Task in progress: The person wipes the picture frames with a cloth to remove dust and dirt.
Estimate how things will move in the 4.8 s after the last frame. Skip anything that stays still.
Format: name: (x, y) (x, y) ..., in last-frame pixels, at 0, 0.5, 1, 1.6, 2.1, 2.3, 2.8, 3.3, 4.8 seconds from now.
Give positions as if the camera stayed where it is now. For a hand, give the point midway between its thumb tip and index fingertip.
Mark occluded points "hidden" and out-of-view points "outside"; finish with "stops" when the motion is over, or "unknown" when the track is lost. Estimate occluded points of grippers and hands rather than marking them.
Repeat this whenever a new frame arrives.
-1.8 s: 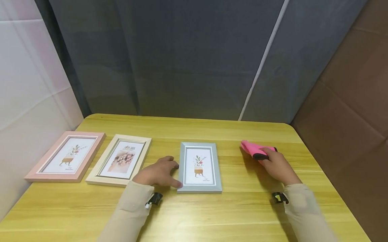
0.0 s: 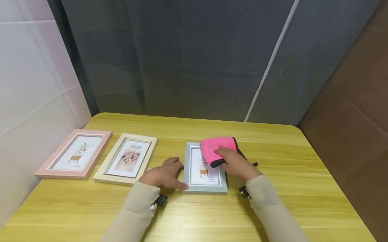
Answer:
pink cloth with black trim: (219, 150) (217, 182) (216, 168) (214, 149) (216, 152) (217, 161) (217, 165) (215, 149) (215, 149)
right hand: (208, 157) (207, 192) (205, 181) (203, 159) (207, 162) (208, 171) (207, 175) (207, 157) (205, 157)

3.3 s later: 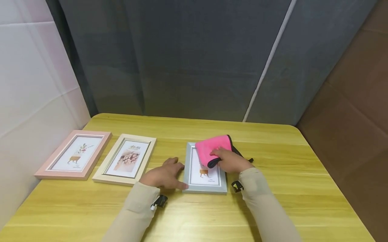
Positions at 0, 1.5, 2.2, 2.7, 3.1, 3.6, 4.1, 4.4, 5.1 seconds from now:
pink cloth with black trim: (214, 149) (214, 149) (217, 179) (216, 167) (216, 150) (216, 150) (227, 149) (220, 150) (222, 150)
light blue picture frame: (205, 167) (205, 167) (206, 167) (206, 167) (206, 167) (207, 168) (215, 173) stops
right hand: (206, 157) (204, 157) (209, 189) (207, 179) (204, 159) (208, 158) (217, 155) (207, 159) (210, 159)

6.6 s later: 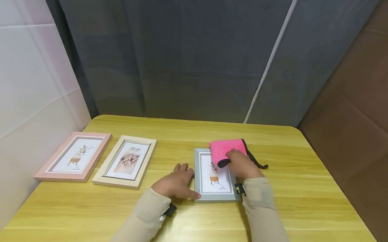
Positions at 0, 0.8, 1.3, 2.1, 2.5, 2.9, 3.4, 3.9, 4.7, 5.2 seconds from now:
pink cloth with black trim: (228, 151) (222, 152) (217, 151) (229, 150) (216, 151) (206, 152) (206, 162) (210, 178) (207, 160) (208, 177)
right hand: (219, 158) (211, 161) (204, 161) (219, 156) (204, 161) (196, 161) (198, 170) (197, 189) (197, 172) (197, 188)

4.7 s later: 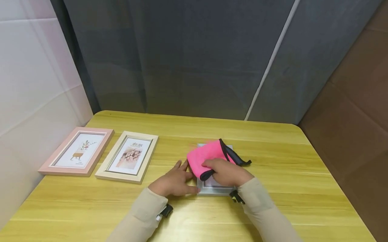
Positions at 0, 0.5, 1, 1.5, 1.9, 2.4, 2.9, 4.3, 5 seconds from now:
pink cloth with black trim: (208, 157) (209, 173) (208, 150) (208, 174) (209, 167) (209, 151) (209, 177) (209, 158) (209, 149)
right hand: (198, 168) (198, 184) (197, 161) (200, 186) (200, 180) (198, 164) (198, 189) (196, 170) (201, 156)

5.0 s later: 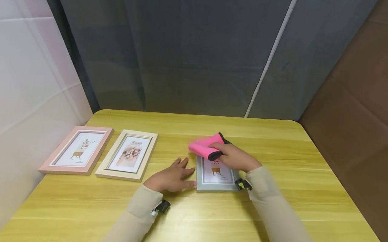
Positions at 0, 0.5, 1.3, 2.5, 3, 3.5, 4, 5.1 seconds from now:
pink cloth with black trim: (208, 147) (215, 178) (217, 174) (222, 172) (217, 176) (208, 179) (227, 171) (239, 163)
light blue picture frame: (217, 165) (215, 164) (209, 164) stops
left hand: (186, 174) (180, 152) (182, 156) stops
right hand: (201, 154) (201, 188) (205, 184) (207, 184) (204, 186) (198, 189) (214, 182) (227, 172)

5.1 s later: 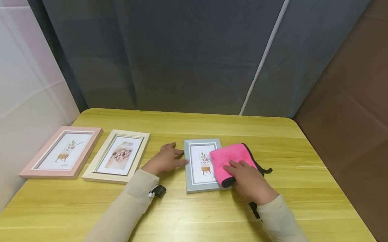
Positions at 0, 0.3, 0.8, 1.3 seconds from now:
pink cloth with black trim: (234, 163) (262, 158) (266, 159) (266, 159)
left hand: (178, 156) (177, 156) (175, 154) (177, 176)
right hand: (223, 172) (247, 166) (245, 171) (244, 170)

